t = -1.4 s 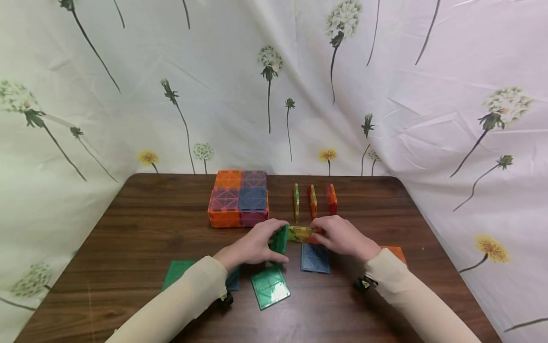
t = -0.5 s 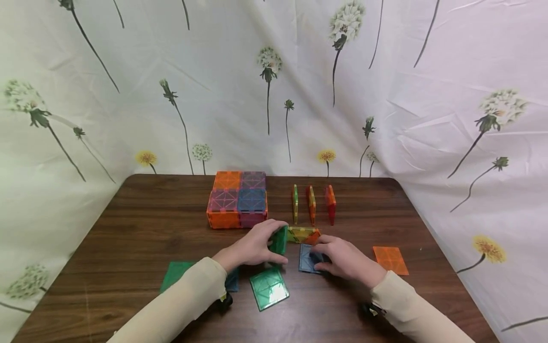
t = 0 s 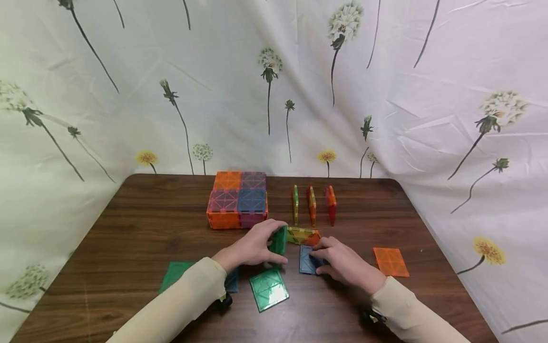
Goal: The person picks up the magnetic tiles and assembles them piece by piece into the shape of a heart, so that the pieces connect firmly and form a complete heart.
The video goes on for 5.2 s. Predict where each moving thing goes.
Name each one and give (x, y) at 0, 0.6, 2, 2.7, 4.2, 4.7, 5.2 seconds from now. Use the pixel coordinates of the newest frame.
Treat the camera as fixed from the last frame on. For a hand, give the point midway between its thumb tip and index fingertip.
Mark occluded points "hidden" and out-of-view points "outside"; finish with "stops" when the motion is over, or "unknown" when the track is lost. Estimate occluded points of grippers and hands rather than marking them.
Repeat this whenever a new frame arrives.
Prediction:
blue square tile: (313, 260) (311, 272) (313, 293) stops
orange, red and purple trapezoid of tiles: (331, 203) (331, 203) (340, 201) (326, 242) (306, 255) stops
right hand: (301, 264) (301, 277) (334, 201) (322, 242) (298, 256) (296, 257) (299, 293)

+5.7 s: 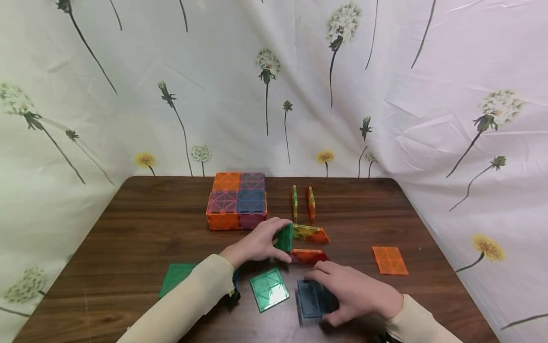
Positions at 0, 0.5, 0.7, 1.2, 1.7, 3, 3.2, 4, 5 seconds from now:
blue square tile: (314, 298) (339, 246) (335, 247) (328, 245) (326, 246) (328, 247) stops
green square tile: (176, 277) (176, 277) (176, 277) (176, 277) (176, 277) (186, 281) (186, 283) (263, 245) (314, 242)
left hand: (282, 240) (281, 241) (281, 241) (280, 241) (279, 239) (182, 287) (181, 288) (261, 245) (308, 242)
right hand: (301, 295) (325, 247) (324, 246) (316, 245) stops

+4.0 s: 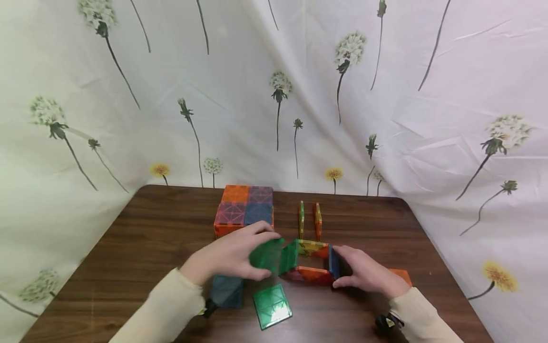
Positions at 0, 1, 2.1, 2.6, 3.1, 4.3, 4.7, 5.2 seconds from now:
green square tile: (289, 257) hidden (289, 254) (282, 258) (279, 257) (238, 256) (233, 257) (226, 258)
green, yellow and orange trapezoid of tiles: (313, 249) hidden hidden hidden hidden hidden (257, 242) (250, 248)
blue square tile: (334, 263) (336, 263) (333, 261) (330, 261) (325, 261) (286, 259) (281, 260) (275, 258)
orange, red and purple trapezoid of tiles: (312, 275) (312, 275) (312, 275) (312, 275) (300, 274) (260, 277) hidden hidden
green square tile: (267, 255) (318, 256) (310, 254) (310, 254) (302, 253) (262, 257) (256, 261) (250, 271)
green square tile: (272, 306) (272, 306) (272, 306) (272, 306) (275, 308) (282, 342) stops
blue square tile: (227, 292) (227, 292) (227, 292) (227, 292) (225, 317) (224, 326) stops
left hand: (265, 255) (313, 256) (286, 253) (260, 265) (247, 298) (229, 264) (224, 255) (220, 256)
right hand: (319, 265) (318, 263) (314, 261) (309, 262) (305, 261) (267, 258) (261, 258) (261, 253)

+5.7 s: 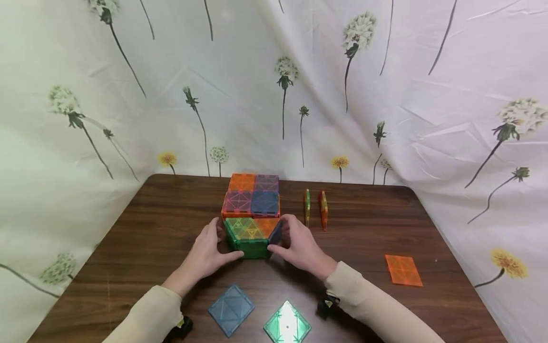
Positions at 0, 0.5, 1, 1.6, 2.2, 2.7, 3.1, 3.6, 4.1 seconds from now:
green square tile: (230, 236) (228, 232) hidden hidden (215, 208) hidden hidden hidden hidden
green, yellow and orange trapezoid of tiles: (253, 228) (250, 224) (249, 225) (252, 225) (230, 216) (223, 204) (226, 196) (230, 193) (232, 192)
blue square tile: (275, 237) (272, 233) (272, 235) (273, 231) (246, 236) (228, 229) (225, 223) (225, 216) (228, 215)
green square tile: (253, 250) (250, 244) (248, 242) (255, 240) (221, 231) (211, 220) hidden hidden hidden
multicolored box of square tiles: (252, 198) (252, 198) (252, 198) (253, 196) (255, 197) (259, 200) (261, 203) (264, 201) (267, 201)
left hand: (220, 233) (219, 230) (234, 222) (244, 222) (222, 220) (204, 218) (208, 209) (217, 207) (219, 207)
right hand: (264, 232) (263, 230) (260, 206) (255, 186) (262, 195) (270, 205) (272, 215) (276, 217) (278, 217)

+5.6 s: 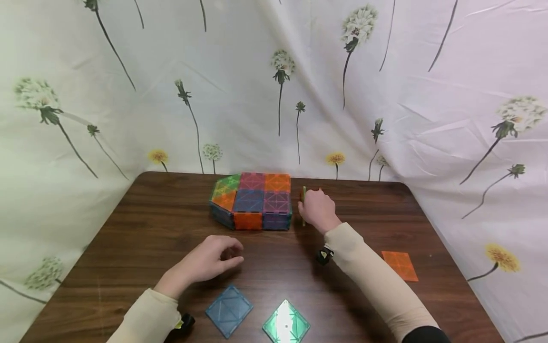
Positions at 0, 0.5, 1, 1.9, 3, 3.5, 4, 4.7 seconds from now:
blue square tile: (230, 311) (230, 311) (230, 311) (231, 309) (247, 266) (266, 254) stops
green, yellow and orange trapezoid of tiles: (304, 204) (305, 210) (309, 231) (313, 236) (308, 242) (295, 243) (291, 242) (291, 241)
left hand: (232, 255) (234, 257) (233, 261) (225, 309) (244, 265) (257, 249) (263, 250) (267, 251)
right hand: (293, 207) (297, 215) (308, 236) (308, 245) (304, 248) (294, 247) (286, 246) (286, 245)

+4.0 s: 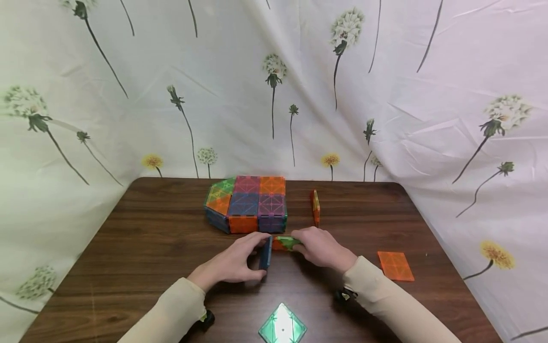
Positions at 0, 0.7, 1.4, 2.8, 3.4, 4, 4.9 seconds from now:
red, yellow and orange trapezoid of tiles: (316, 208) (316, 208) (316, 208) (332, 230) (332, 247) (298, 257) (288, 264)
right hand: (282, 248) (282, 247) (305, 209) (327, 229) (327, 247) (293, 258) (282, 264)

